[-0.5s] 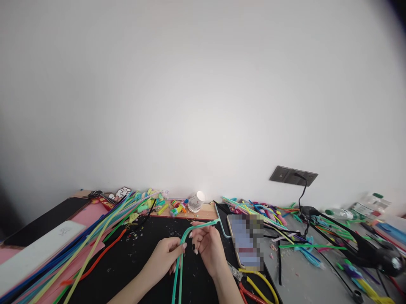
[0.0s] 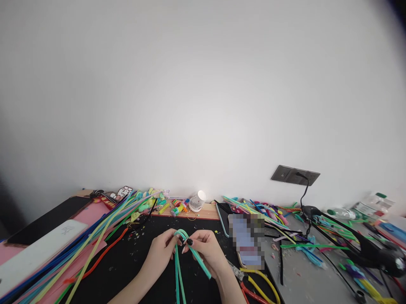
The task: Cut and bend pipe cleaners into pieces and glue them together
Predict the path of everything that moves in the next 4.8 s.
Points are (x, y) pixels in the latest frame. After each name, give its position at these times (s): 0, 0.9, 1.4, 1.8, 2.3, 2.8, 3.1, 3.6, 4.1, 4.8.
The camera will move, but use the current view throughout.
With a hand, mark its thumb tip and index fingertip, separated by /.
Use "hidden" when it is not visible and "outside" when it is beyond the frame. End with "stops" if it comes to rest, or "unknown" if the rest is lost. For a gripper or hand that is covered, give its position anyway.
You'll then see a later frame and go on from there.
green pipe cleaner bunch: (178, 241) (177, 246) (180, 241) (169, 226) (175, 228) (169, 227) (168, 234) (170, 232) (176, 237) (175, 238)
left hand: (181, 234)/(180, 243) (178, 228)/(177, 236) (173, 224)/(169, 238) (167, 221)/(164, 233) (179, 226)/(183, 229) (173, 226)/(176, 225) (169, 228)/(170, 218) (173, 231)/(174, 237) (167, 222)/(163, 234) (167, 223)/(157, 237)
right hand: (190, 239)/(187, 245) (181, 248)/(176, 256) (184, 242)/(181, 256) (194, 232)/(188, 242) (210, 221)/(207, 228) (199, 227)/(198, 230) (198, 232)/(198, 232) (193, 231)/(190, 232) (191, 234)/(194, 243) (188, 238)/(190, 248)

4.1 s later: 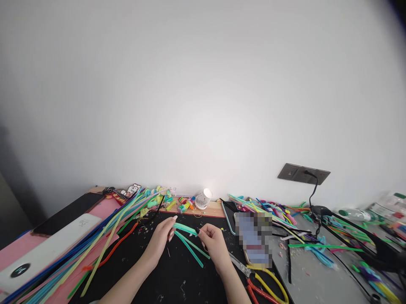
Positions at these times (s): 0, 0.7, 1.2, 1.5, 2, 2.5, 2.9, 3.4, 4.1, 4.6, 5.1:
left hand: (176, 217)/(172, 229) (175, 218)/(167, 231) (175, 218)/(168, 222) (179, 222)/(172, 223) (178, 216)/(177, 226) (176, 219)/(171, 231) (176, 220)/(167, 232) (178, 220)/(173, 230) (181, 218)/(179, 226) (181, 220)/(171, 231) (181, 218)/(178, 231)
right hand: (199, 229)/(202, 238) (196, 233)/(198, 243) (202, 226)/(194, 239) (190, 245)/(193, 246) (197, 234)/(197, 240) (196, 233)/(198, 242) (196, 235)/(197, 244) (194, 239)/(191, 252) (203, 230)/(205, 245) (201, 231)/(209, 244) (203, 226)/(209, 240)

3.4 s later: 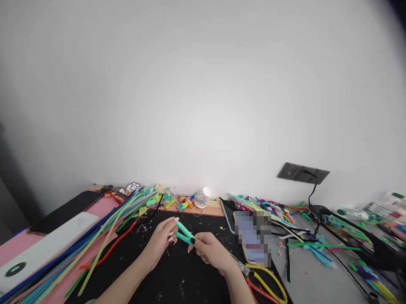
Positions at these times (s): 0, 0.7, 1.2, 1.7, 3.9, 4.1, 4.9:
green pipe cleaner bunch: (185, 235) (188, 230) (188, 232) (189, 231) (177, 240) (175, 238) (177, 235)
left hand: (178, 218)/(173, 229) (181, 216)/(178, 225) (181, 219)/(170, 230) (180, 217)/(177, 230) (171, 213)/(171, 220) (166, 210)/(169, 218) (173, 213)/(175, 222)
right hand: (193, 238)/(190, 251) (203, 229)/(204, 244) (201, 229)/(209, 243) (203, 225)/(209, 239) (262, 268)/(254, 259) unknown

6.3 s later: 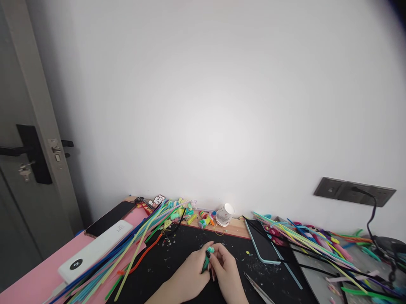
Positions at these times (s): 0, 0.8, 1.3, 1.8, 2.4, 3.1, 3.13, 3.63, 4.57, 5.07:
green pipe cleaner bunch: (208, 256) (214, 252) (213, 252) (214, 252) (214, 253) (214, 251) (214, 251) (210, 249) (195, 235) (196, 244)
red and yellow handled scissors: (268, 299) (268, 299) (268, 299) (268, 299) (268, 299) (268, 299) (268, 299) (268, 299) outside outside
left hand: (207, 268)/(215, 242) (210, 258)/(217, 246) (209, 253)/(208, 264) (208, 252)/(209, 268) (208, 253)/(209, 269) (210, 247)/(214, 250) (209, 246)/(213, 249) (206, 242)/(204, 252) (197, 231)/(202, 234) (201, 235)/(202, 228)
right hand: (209, 252)/(209, 257) (220, 244)/(220, 252) (219, 244)/(217, 251) (220, 244)/(219, 254) (219, 244)/(218, 257) (221, 244)/(220, 254) (221, 244)/(220, 254) (218, 246)/(216, 249) (274, 298)/(266, 290) outside

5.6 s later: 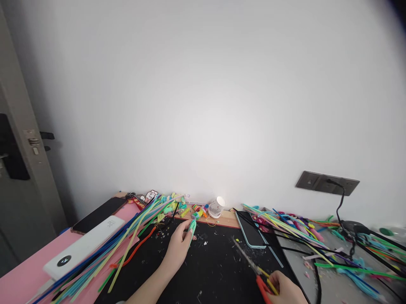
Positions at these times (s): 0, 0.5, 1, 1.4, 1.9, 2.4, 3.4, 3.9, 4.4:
red and yellow handled scissors: (261, 276) (215, 253) (216, 257) (217, 255) (216, 254) (216, 254) (213, 257) stops
left hand: (194, 228)/(194, 221) (189, 223)/(187, 225) (189, 224)/(190, 224) (195, 230)/(197, 230) (197, 229)/(198, 226) (198, 231)/(203, 232) (193, 230)/(196, 239) stops
right hand: (265, 288)/(274, 288) (216, 244)/(209, 270) (221, 243)/(212, 286) (222, 243)/(213, 281) (220, 241)/(205, 270) (219, 241)/(205, 272) (218, 241)/(211, 278) stops

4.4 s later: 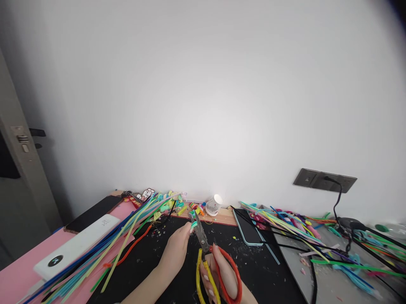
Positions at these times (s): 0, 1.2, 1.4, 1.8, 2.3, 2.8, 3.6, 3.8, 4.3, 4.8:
green pipe cleaner bunch: (193, 225) (192, 225) (192, 225) (193, 226) (192, 226) (192, 227) (189, 229) (190, 230) (188, 227) (195, 234)
red and yellow handled scissors: (208, 256) (206, 255) (206, 255) (208, 256) (211, 252) (222, 239) (219, 241) stops
left hand: (190, 229)/(192, 237) (190, 228)/(192, 237) (190, 229)/(192, 238) (190, 229)/(192, 238) (190, 228)/(191, 239) (194, 227)/(195, 230) (192, 225)/(198, 232) (192, 226)/(198, 231) (191, 225)/(191, 230) (200, 233)/(197, 242)
right hand: (215, 240)/(205, 277) (217, 242)/(200, 274) (218, 241)/(199, 274) (215, 240)/(198, 272) (214, 239)/(210, 270) (222, 245)/(226, 254) (219, 237)/(218, 244) (218, 236)/(217, 242) (211, 250)/(207, 236) (217, 240)/(211, 247)

